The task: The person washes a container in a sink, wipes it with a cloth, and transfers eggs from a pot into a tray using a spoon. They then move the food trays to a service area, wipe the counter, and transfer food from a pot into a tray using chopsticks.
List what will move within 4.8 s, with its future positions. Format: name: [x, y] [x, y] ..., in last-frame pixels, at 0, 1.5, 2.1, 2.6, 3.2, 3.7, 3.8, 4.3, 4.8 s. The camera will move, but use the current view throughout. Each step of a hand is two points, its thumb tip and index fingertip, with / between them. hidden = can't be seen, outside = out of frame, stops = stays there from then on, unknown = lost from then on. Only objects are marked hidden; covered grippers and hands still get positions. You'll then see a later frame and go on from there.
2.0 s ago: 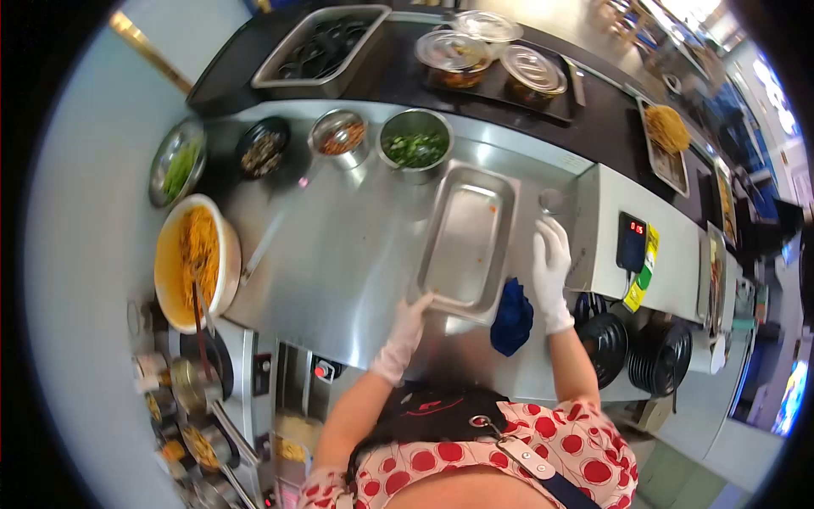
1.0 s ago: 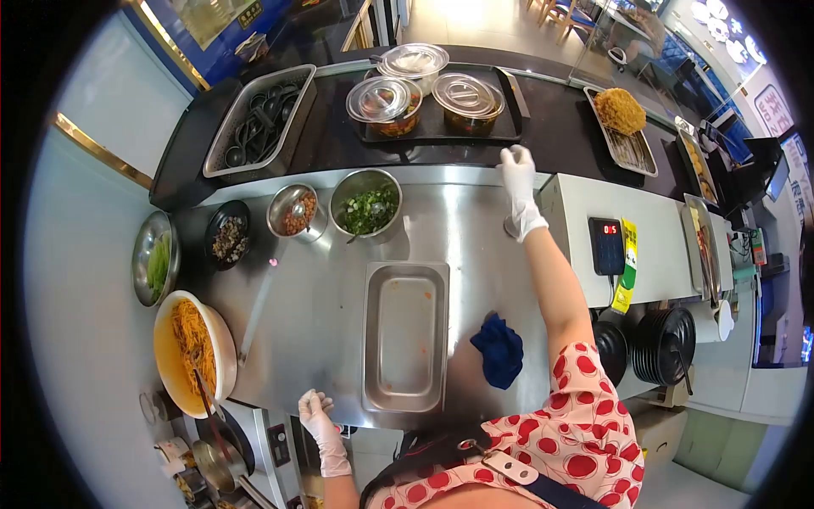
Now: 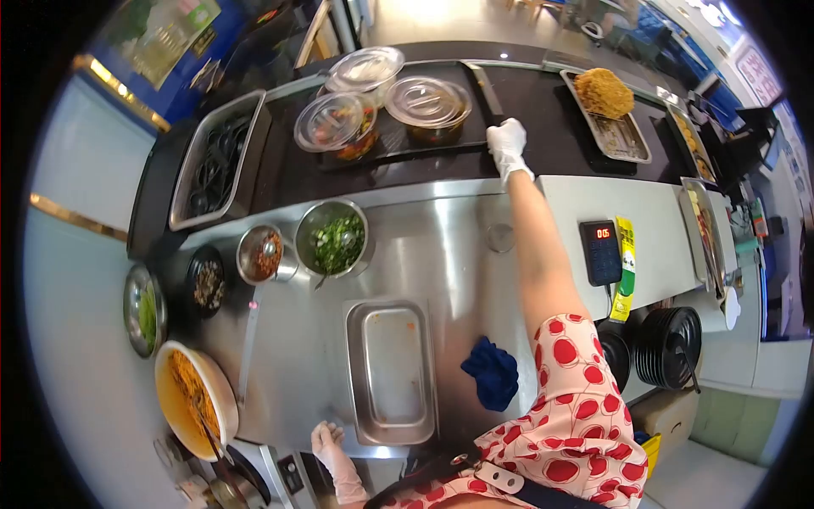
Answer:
pair of long brown chopsticks: [215, 445] [215, 445] [215, 445] [215, 445] [215, 445] [215, 446] [215, 440] [248, 504] outside
left hand: [321, 429]/[325, 424] outside outside outside outside outside outside stops
right hand: [494, 131]/[498, 130] outside outside outside outside [213, 484]/[208, 467] [208, 475]/[205, 463] outside outside

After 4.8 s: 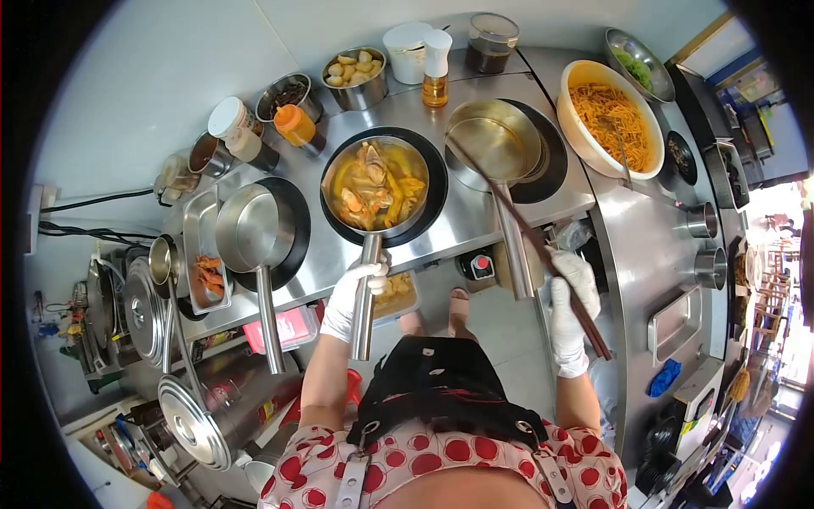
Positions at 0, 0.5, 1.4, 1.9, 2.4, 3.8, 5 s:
steel saucepan of chicken pieces: [375, 185] [400, 158] [466, 125] [469, 120] [468, 120] [472, 118] [472, 111]
pair of long brown chopsticks: [530, 239] [530, 223] [542, 198] [546, 189] [549, 186] [549, 192] [531, 194]
left hand: [377, 267]/[384, 260] [400, 257]/[410, 247] [469, 204]/[474, 204] [478, 195]/[477, 195] [481, 190]/[480, 191] [493, 186]/[486, 189] [501, 183]/[495, 186]
right hand: [554, 277]/[558, 261] [543, 275]/[553, 250] [539, 237]/[553, 220] [544, 226]/[561, 208] [548, 221]/[566, 204] [551, 223]/[565, 205] [527, 223]/[545, 202]

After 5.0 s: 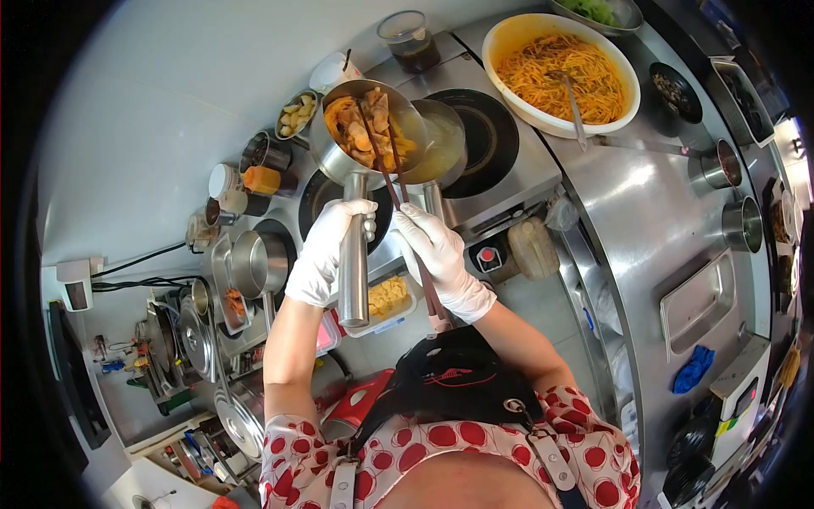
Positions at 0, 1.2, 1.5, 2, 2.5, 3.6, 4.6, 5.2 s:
steel saucepan of chicken pieces: [366, 131] [375, 125] [380, 124] [378, 116] [376, 110] [382, 113] [373, 122] [418, 155]
pair of long brown chopsticks: [403, 206] [414, 207] [417, 208] [417, 203] [419, 200] [421, 197] [414, 200] [567, 343]
left hand: [375, 203]/[371, 207] [382, 198]/[380, 204] [385, 197]/[382, 201] [382, 193]/[380, 200] [380, 190]/[377, 196] [384, 189]/[378, 194] [378, 196]/[375, 201] [366, 267]/[387, 256]
right hand: [398, 238]/[399, 216] [409, 231]/[414, 213] [413, 231]/[417, 214] [415, 228]/[420, 211] [415, 224]/[420, 208] [419, 218]/[422, 202] [411, 223]/[415, 208] [535, 354]/[562, 336]

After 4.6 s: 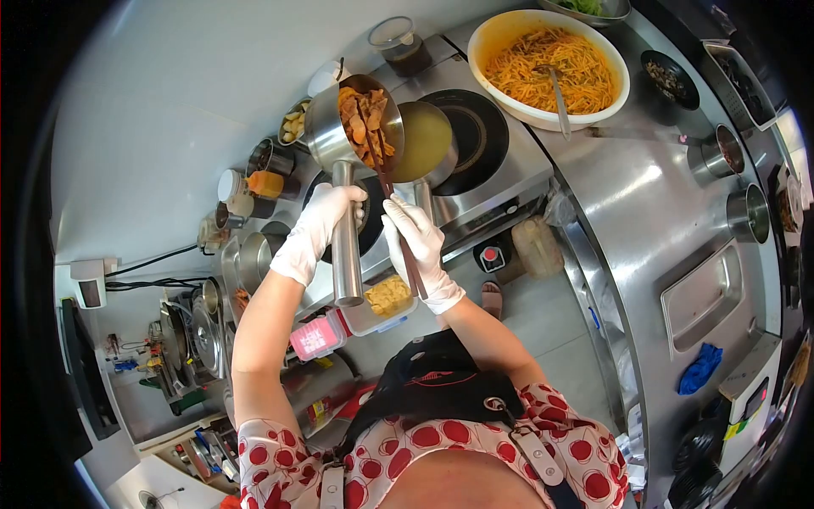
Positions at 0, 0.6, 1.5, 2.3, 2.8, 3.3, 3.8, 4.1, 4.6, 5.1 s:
steel saucepan of chicken pieces: [355, 126] [391, 154] [671, 240] [660, 229] [656, 227] [657, 227] [662, 229] [656, 234] [652, 231] [662, 227]
pair of long brown chopsticks: [390, 197] [530, 334] [681, 404] [704, 340] [734, 264] [725, 296] [717, 327] [721, 195] [713, 205] [723, 211]
left hand: [362, 195]/[360, 200] [346, 261]/[368, 251] [620, 298]/[619, 293] [609, 280]/[598, 278] [605, 279]/[596, 280] [608, 279]/[597, 281] [620, 283]/[608, 276] [610, 282]/[602, 282] [609, 277]/[593, 254] [610, 289]/[594, 285]
right hand: [389, 219]/[390, 205] [497, 344]/[519, 325] [669, 437]/[680, 428] [698, 377]/[705, 363] [758, 270]/[751, 266] [727, 322]/[731, 309] [721, 342]/[718, 330] [764, 186]/[754, 182] [757, 201]/[748, 194] [754, 209]/[749, 206]

